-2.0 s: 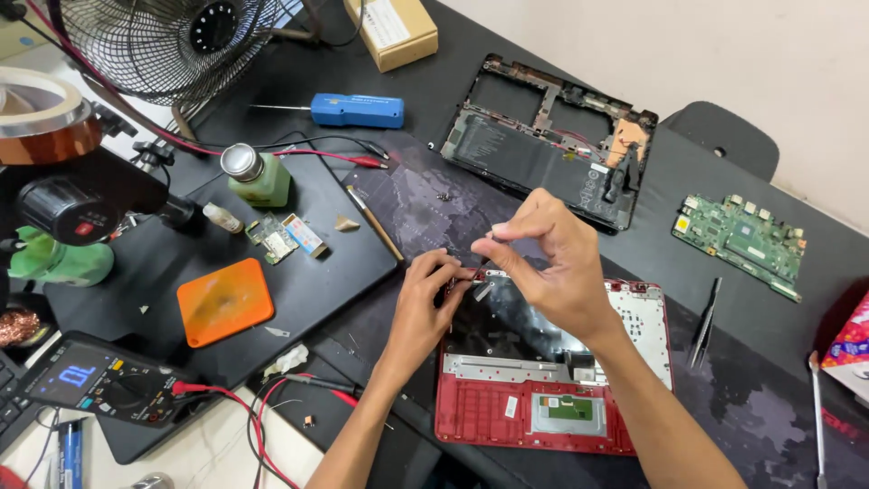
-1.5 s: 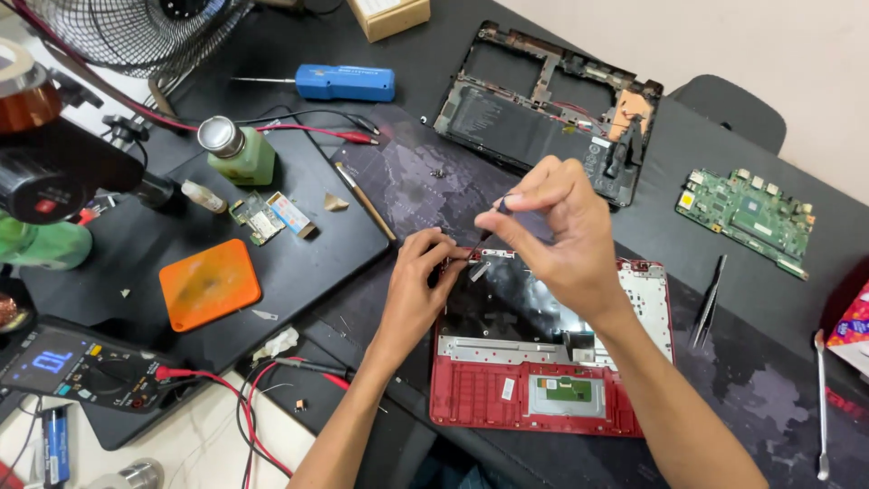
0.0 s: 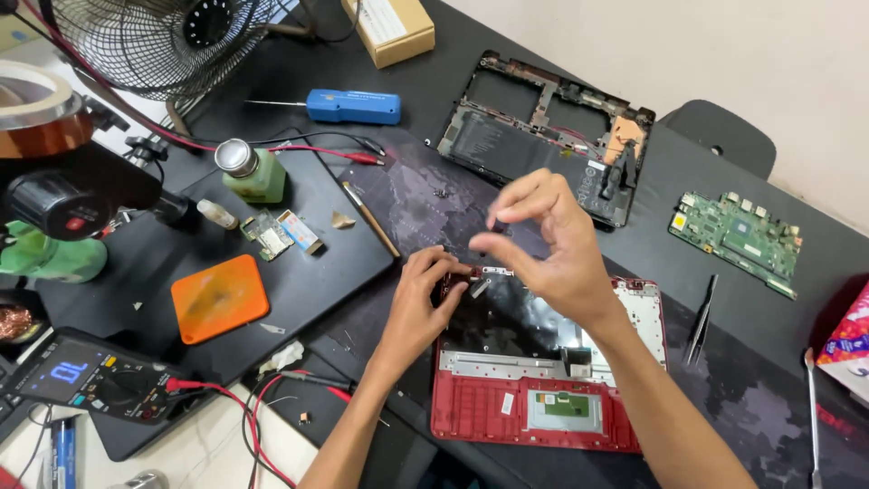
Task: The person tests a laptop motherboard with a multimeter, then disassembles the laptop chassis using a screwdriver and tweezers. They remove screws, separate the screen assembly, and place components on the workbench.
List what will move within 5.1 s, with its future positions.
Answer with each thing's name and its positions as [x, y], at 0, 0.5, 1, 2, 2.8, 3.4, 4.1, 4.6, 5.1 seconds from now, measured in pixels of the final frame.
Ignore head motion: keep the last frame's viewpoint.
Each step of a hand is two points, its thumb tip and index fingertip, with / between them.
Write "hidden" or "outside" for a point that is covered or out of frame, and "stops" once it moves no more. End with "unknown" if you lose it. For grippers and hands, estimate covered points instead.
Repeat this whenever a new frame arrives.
blue and black precision screwdriver: [494, 231] [485, 249] [482, 241] [483, 243] [483, 246] [539, 229] [530, 244] [524, 236] [563, 261]
left hand: [462, 287]/[463, 269] [461, 287]/[462, 271] [460, 284]/[458, 271] [459, 284]/[458, 271] [459, 286]/[458, 272] [456, 268]/[449, 262] [425, 204]/[428, 186] [449, 259]/[449, 235] [433, 348]/[437, 323]
right hand: [484, 250]/[509, 218] [494, 241]/[503, 222] [494, 234]/[505, 216] [488, 243]/[513, 215] [487, 254]/[501, 230] [535, 237]/[523, 215] [525, 258]/[513, 231] [528, 249]/[511, 227] [634, 268]/[617, 242]

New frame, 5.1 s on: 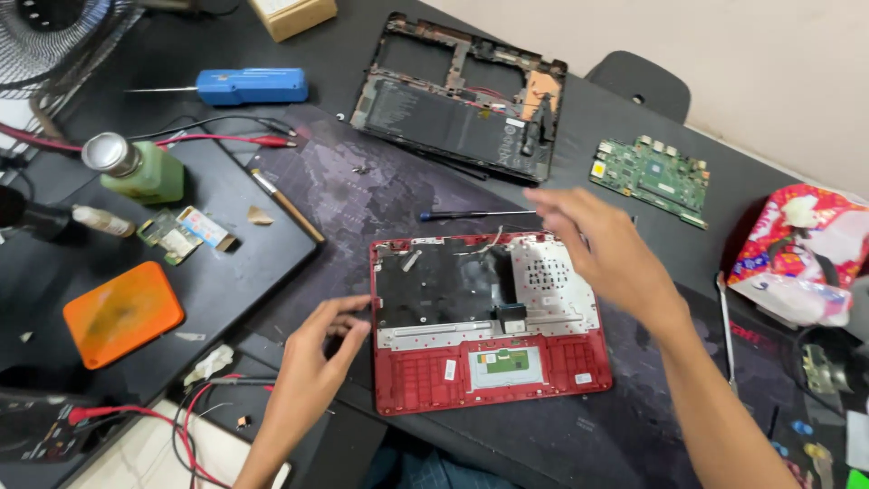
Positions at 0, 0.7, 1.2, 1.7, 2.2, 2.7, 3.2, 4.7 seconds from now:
blue and black precision screwdriver: [478, 213] [478, 213] [466, 213] [503, 192] stops
left hand: [364, 326]/[366, 300] [378, 356]/[374, 325] [394, 375]/[385, 337] [408, 424]/[387, 357] [417, 408]/[412, 356] [416, 391]/[392, 367] [427, 425]/[410, 410] [381, 242]/[372, 218]
right hand: [547, 218]/[530, 193] [575, 325]/[575, 307] [487, 220]/[479, 209] [576, 266]/[568, 245] [581, 360]/[592, 334] [503, 421]/[503, 363] [522, 395]/[502, 365] [562, 254]/[566, 228]

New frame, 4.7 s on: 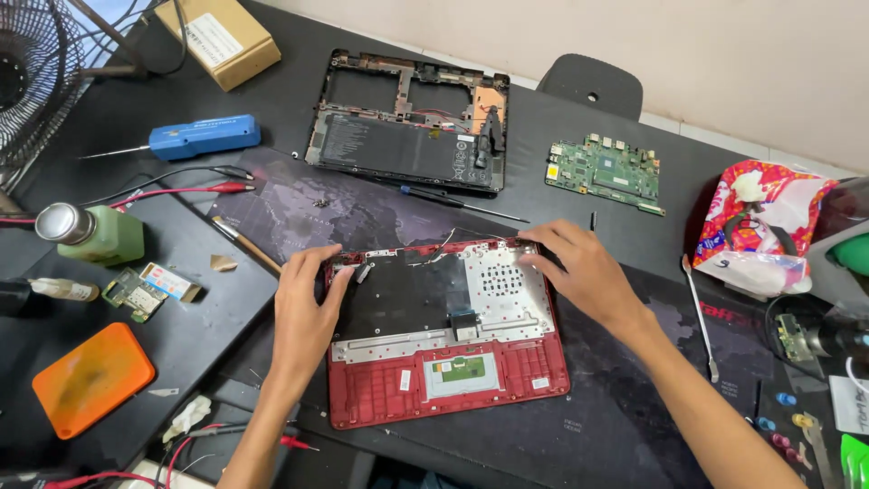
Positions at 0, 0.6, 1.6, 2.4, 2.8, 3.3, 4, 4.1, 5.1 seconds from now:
red laptop palmrest frame: [444, 330] [448, 332] [444, 332] [448, 327] [448, 333] [455, 328] [463, 311] [466, 332] [428, 378]
laptop screen assembly: hidden hidden hidden hidden hidden hidden [426, 409] [426, 409] [481, 299]
left hand: [345, 270]/[333, 247] [334, 270]/[341, 256] [328, 247]/[333, 234] [355, 377]/[342, 335] [338, 370]/[332, 335] [324, 355]/[312, 309] [317, 353]/[366, 330] [357, 410]/[396, 357] [355, 433]/[354, 406]
right hand: [527, 257]/[527, 230] [535, 237]/[529, 234] [524, 237]/[522, 233] [555, 342]/[560, 306] [549, 378]/[570, 323] [512, 403]/[474, 367] [535, 320]/[495, 296] [532, 367]/[490, 343] [539, 242]/[544, 238]

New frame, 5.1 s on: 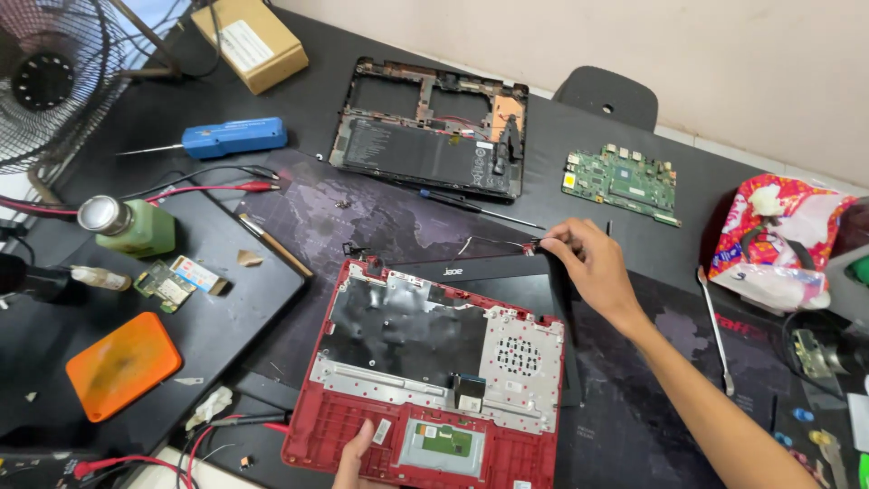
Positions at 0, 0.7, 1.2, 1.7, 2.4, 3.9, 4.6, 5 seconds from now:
blue and black precision screwdriver: [477, 209] [477, 209] [477, 209] [477, 209] [451, 199] [406, 307] [373, 338] [375, 329]
red laptop palmrest frame: [434, 376] [435, 363] [436, 353] [442, 336] [427, 330] [412, 327] stops
laptop screen assembly: [489, 296] [467, 210] [447, 128] [448, 131] [429, 134] stops
right hand: [547, 243]/[551, 240] [580, 129]/[562, 139] [551, 61]/[544, 76] [544, 79]/[541, 89] [479, 223]/[470, 206] [424, 316]/[452, 277] [400, 328]/[411, 299] [417, 318]/[415, 301]

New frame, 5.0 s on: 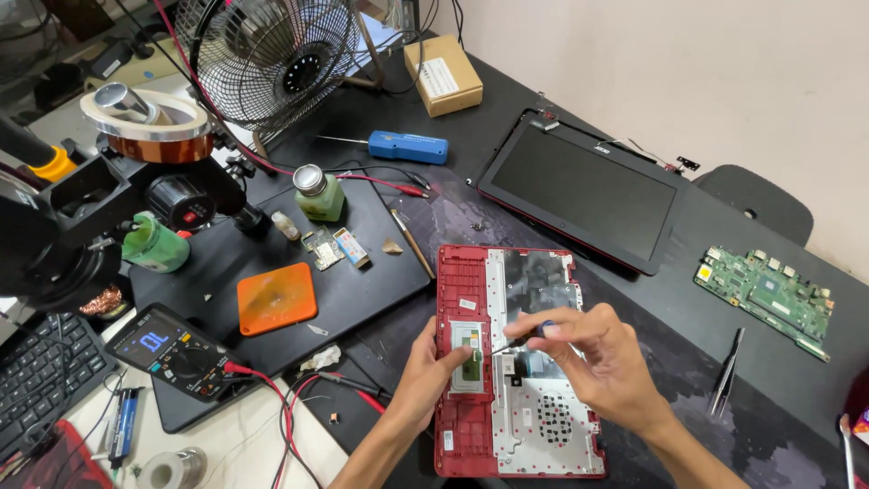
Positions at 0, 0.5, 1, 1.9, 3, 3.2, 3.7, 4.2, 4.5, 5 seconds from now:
blue and black precision screwdriver: [523, 338] [517, 339] [524, 336] [529, 325] [524, 328] [531, 334] [531, 323] [550, 299] [551, 298] [648, 356]
left hand: [469, 349]/[468, 314] [471, 349]/[471, 318] [474, 350]/[471, 317] [476, 348]/[472, 318] [477, 346]/[489, 327] [478, 347]/[491, 333] [479, 346]/[492, 334] [482, 349]/[490, 343] [485, 348]/[487, 350] [488, 344]/[489, 349]
right hand: [544, 346]/[552, 329] [536, 350]/[540, 335] [542, 340]/[563, 322] [551, 328]/[566, 308] [538, 335]/[560, 307] [538, 342]/[570, 311] [541, 337]/[563, 304] [571, 296]/[608, 268] [575, 290]/[611, 263] [628, 314]/[635, 284]

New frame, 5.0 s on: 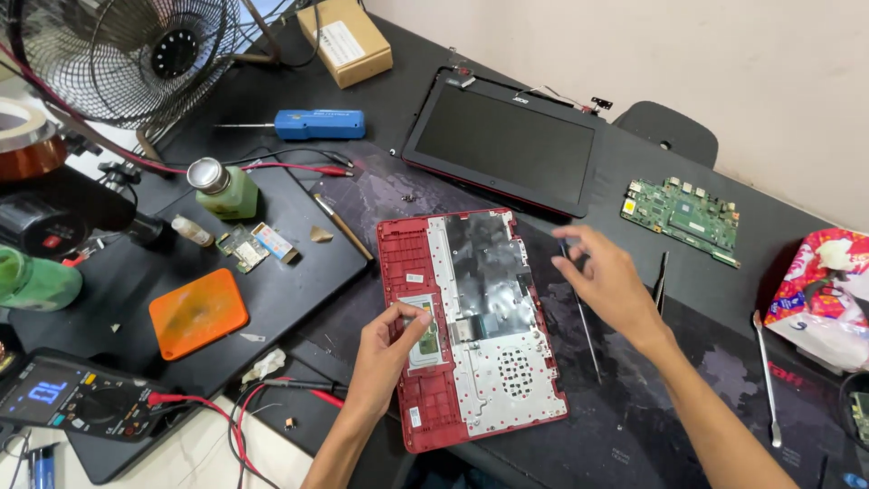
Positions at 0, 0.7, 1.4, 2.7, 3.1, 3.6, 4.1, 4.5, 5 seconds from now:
blue and black precision screwdriver: [580, 302] [644, 330] stops
red laptop palmrest frame: [468, 329] [468, 329] [470, 336] [478, 337] [493, 330] [500, 342] [502, 351] [501, 344] [506, 348]
touchpad module with green board: [422, 333] [412, 330] [419, 336] [419, 336] [419, 336] [418, 345] [355, 296] [444, 308] [473, 304]
left hand: [426, 320]/[429, 323] [418, 319]/[415, 318] [410, 338]/[406, 329] [380, 196]/[387, 185] [373, 238]/[369, 221] [427, 369]/[400, 294] [345, 299]/[331, 286] [422, 283]/[430, 284] [444, 281]/[456, 284]
right hand: [558, 264]/[560, 234] [459, 435]/[452, 382] [476, 455]/[455, 422] [479, 452]/[461, 432] [514, 448]/[500, 432] [517, 456]/[512, 435] [514, 476]/[492, 458] [536, 449]/[530, 423] [611, 205]/[600, 205]

